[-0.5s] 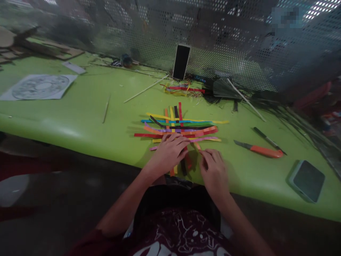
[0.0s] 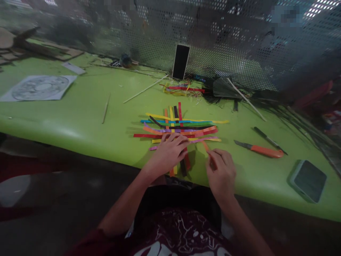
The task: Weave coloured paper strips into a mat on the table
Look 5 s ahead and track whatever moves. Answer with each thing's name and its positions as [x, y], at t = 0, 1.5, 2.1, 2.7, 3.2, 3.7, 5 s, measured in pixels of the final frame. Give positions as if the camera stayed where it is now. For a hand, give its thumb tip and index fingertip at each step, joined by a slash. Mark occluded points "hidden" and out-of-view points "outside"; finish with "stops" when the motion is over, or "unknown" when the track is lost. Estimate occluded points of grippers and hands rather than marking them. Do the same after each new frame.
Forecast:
long orange paper strip: [208, 151] [209, 186] [207, 182] stops
left hand: [187, 151]/[190, 144] [185, 152]/[189, 147] [184, 152]/[183, 153] [184, 150]/[184, 151] [184, 151]/[186, 149] [184, 151]/[182, 152] [184, 151]/[182, 151]
right hand: [211, 156]/[205, 151] [198, 148]/[192, 146] [196, 138]/[192, 142] [200, 136]/[198, 139] [203, 144]/[200, 144] [192, 138]/[188, 140] [195, 138]/[193, 141]

